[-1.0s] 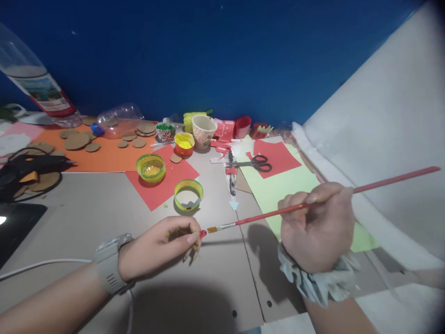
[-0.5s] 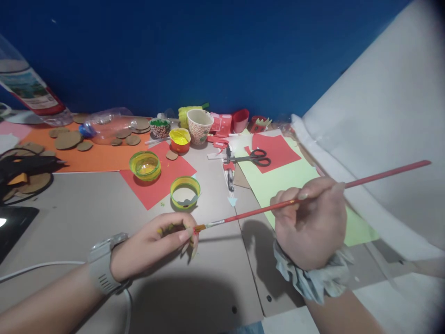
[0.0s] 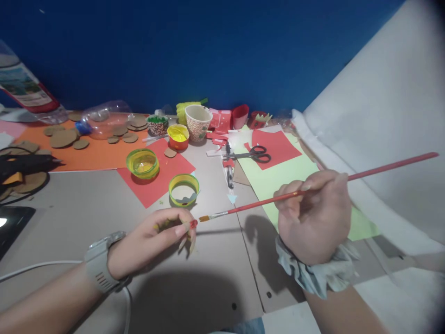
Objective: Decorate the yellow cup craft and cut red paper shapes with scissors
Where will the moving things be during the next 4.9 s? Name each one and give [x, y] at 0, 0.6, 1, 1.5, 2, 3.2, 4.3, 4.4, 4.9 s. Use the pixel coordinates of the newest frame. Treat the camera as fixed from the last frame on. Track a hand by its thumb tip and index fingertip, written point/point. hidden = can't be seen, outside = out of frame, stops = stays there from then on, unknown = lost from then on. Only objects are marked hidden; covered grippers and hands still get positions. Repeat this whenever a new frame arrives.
red paintbrush: [305, 192] [288, 192] [281, 192] [288, 189] [314, 180] [224, 187] stops
small dark red eye piece: [193, 224] [193, 227] [192, 226] [193, 224] [191, 223] [213, 262] [217, 259] [215, 255] [209, 236]
left hand: [189, 223]/[190, 239] [188, 226]/[188, 243] [188, 225]/[189, 242] [190, 225]/[190, 238] [187, 227]/[190, 236] [189, 290]/[220, 270] unknown
right hand: [339, 173]/[309, 193] [329, 169]/[297, 190] [324, 169]/[292, 188] [325, 169]/[295, 190] [331, 172]/[309, 178] [225, 239]/[215, 231] [223, 250]/[218, 253] [222, 245]/[217, 248] [223, 216]/[215, 220]

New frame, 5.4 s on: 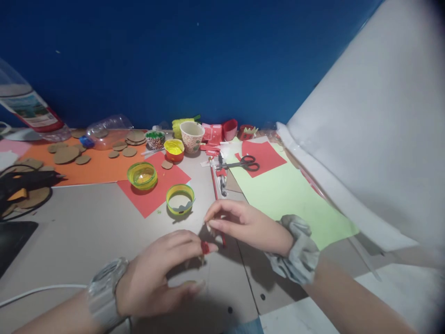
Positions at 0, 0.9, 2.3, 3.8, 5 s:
small dark red eye piece: [205, 248] [181, 226] hidden hidden hidden
yellow cup craft with blue paper crown: [180, 201] [180, 201] [180, 201] [177, 216] [177, 215]
left hand: [196, 282]/[214, 251] [160, 227]/[177, 234] [183, 227]/[162, 184] [179, 215]/[183, 206] [179, 211]/[184, 205]
right hand: [208, 222]/[205, 225] [200, 233]/[187, 224] [220, 183]/[217, 182] [197, 207]/[193, 217] [196, 206]/[193, 215]

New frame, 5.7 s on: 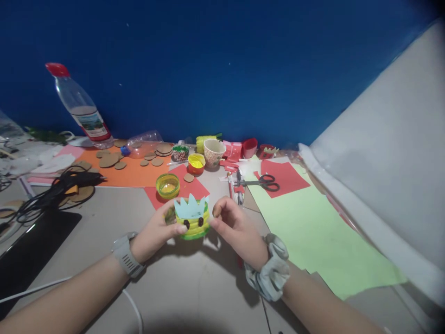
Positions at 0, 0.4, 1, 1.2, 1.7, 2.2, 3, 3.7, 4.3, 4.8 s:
small dark red eye piece: [201, 222] [207, 228] [208, 224] [208, 224] [209, 226] [209, 223] [194, 211] [196, 211] stops
yellow cup craft with blue paper crown: [192, 222] [197, 226] [199, 224] [199, 224] [199, 223] [199, 223] [188, 211] stops
left hand: [191, 225]/[193, 204] [199, 231]/[198, 211] [202, 225]/[201, 212] [203, 227]/[200, 213] [205, 226]/[202, 212] [203, 225]/[201, 212] [183, 210]/[192, 198] [184, 209]/[189, 195] [185, 206]/[189, 191] [188, 206]/[190, 190]
right hand: [206, 219]/[217, 220] [204, 222]/[217, 223] [200, 233]/[219, 224] [204, 223]/[219, 223] [205, 221]/[219, 222] [204, 229]/[218, 223] [269, 171]/[259, 188] [253, 193]/[246, 196] [271, 187]/[270, 192] [246, 202]/[248, 204]

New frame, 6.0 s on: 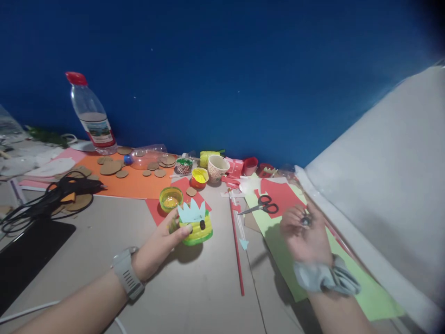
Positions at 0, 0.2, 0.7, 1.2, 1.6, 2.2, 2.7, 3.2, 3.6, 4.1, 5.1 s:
small dark red eye piece: [202, 225] [202, 224] [208, 236] [213, 244] [216, 254] [217, 255] stops
yellow cup craft with blue paper crown: [195, 225] [195, 224] [200, 233] [203, 241] [206, 250] stops
black pen: [306, 220] [286, 219] [256, 266] [226, 242] [231, 261] [231, 261] [232, 261] [234, 262] [232, 259] [232, 256] [233, 260]
left hand: [194, 220]/[199, 206] [194, 223]/[201, 214] [196, 233]/[203, 216] [204, 242]/[204, 212] [207, 252]/[205, 213] [208, 249]/[202, 213] [208, 251]/[203, 212] [208, 257]/[209, 214] [208, 254]/[211, 216] [207, 255]/[212, 219] [208, 252]/[203, 211]
right hand: [308, 194]/[305, 213] [317, 229]/[301, 235] [272, 251]/[260, 264] [241, 262]/[234, 244] [226, 253]/[225, 267] [224, 255]/[224, 265] [227, 252]/[226, 267] [228, 249]/[229, 265] [229, 246]/[229, 267] [227, 243]/[228, 269] [232, 247]/[228, 268]

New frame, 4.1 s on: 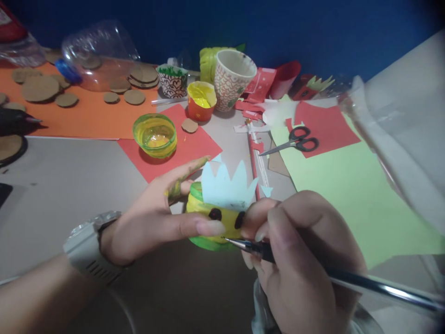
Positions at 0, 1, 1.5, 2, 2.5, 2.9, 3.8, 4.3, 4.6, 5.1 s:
small dark red eye piece: [240, 220] [240, 220] [222, 195] [215, 194] [228, 182] [221, 183] [229, 174] [231, 176] [232, 177] hidden
yellow cup craft with blue paper crown: [219, 213] [219, 213] [207, 192] [201, 193] [212, 184] [205, 182] [213, 177] [214, 179] [214, 179] [217, 188]
black pen: [328, 274] [333, 283] hidden hidden [382, 180] [379, 178] [355, 188] [372, 193] [380, 204] [413, 241]
left hand: [225, 228]/[225, 163] [225, 221]/[208, 153] [199, 187]/[201, 144] [187, 187]/[201, 139] [188, 163]/[188, 148] [185, 156]/[192, 147] [191, 163]/[184, 145] [196, 165]/[186, 145] [197, 167]/[186, 146] [206, 174]/[189, 147]
right hand: [265, 206]/[270, 253] [273, 212]/[270, 250] [332, 211]/[306, 243] [284, 151]/[271, 192] [285, 134]/[261, 170] [286, 137]/[264, 175] [304, 134]/[259, 167] [318, 134]/[261, 169] [313, 139]/[256, 176] [321, 164]/[250, 191]

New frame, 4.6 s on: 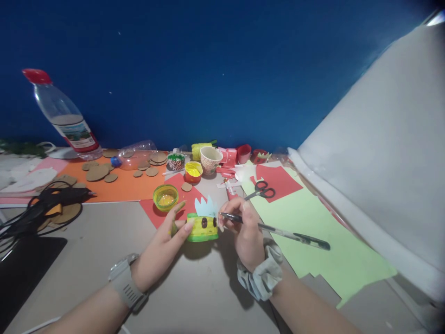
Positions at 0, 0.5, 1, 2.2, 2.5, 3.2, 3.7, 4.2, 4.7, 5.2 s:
black pen: [271, 229] [273, 242] [272, 250] [276, 258] [275, 260] [275, 257] [277, 261] [281, 226] [282, 219] [283, 220]
left hand: [192, 216]/[185, 202] [197, 221]/[188, 203] [198, 221]/[188, 204] [200, 225]/[186, 204] [201, 224]/[186, 203] [201, 224]/[187, 203] [200, 224]/[187, 204] [189, 219]/[185, 202] [187, 222]/[191, 204] [186, 223]/[191, 203]
right hand: [240, 201]/[223, 220] [238, 212]/[219, 228] [233, 215]/[220, 225] [216, 221]/[223, 232] [215, 221]/[221, 232] [214, 221]/[221, 234] [212, 223]/[219, 236] [234, 203]/[234, 221] [237, 204]/[237, 222] [234, 204]/[234, 224]

